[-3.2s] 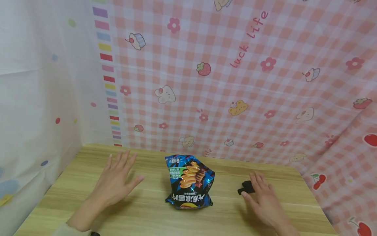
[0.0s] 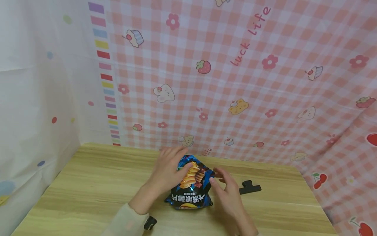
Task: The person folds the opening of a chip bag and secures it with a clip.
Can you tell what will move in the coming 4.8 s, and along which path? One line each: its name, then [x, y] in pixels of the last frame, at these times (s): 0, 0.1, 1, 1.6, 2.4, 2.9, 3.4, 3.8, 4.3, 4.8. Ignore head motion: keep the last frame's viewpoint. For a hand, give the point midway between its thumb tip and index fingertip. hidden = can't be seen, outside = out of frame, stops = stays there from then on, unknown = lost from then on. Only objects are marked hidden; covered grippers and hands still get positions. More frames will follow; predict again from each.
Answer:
left hand: [190, 155] [191, 155] [192, 156] [190, 156] [190, 159] stops

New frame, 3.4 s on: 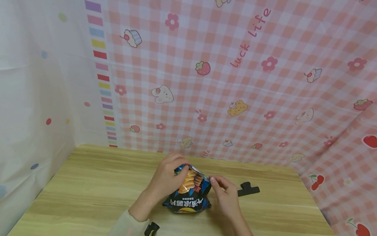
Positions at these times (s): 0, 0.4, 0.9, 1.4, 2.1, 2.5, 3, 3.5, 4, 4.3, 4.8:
right hand: [208, 174] [207, 175] [205, 176] [205, 177] [205, 177] [213, 175] [229, 172] [236, 177] [241, 182] [241, 184] [241, 186]

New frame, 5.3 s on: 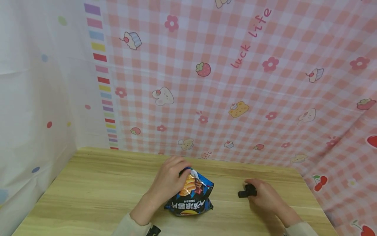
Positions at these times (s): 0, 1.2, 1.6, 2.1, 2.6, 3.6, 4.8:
black bag clip: [249, 191] [247, 191] [242, 186] [237, 181] [230, 178] [214, 176] [209, 179]
right hand: [243, 187] [244, 190] [239, 184] [235, 180] [229, 175] [215, 173] [210, 174]

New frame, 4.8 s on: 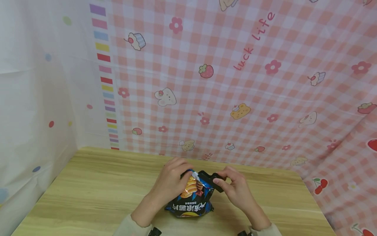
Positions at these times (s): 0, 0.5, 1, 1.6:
black bag clip: [211, 180] [209, 179] [205, 178] [203, 178]
right hand: [211, 176] [209, 174] [205, 174] [203, 172]

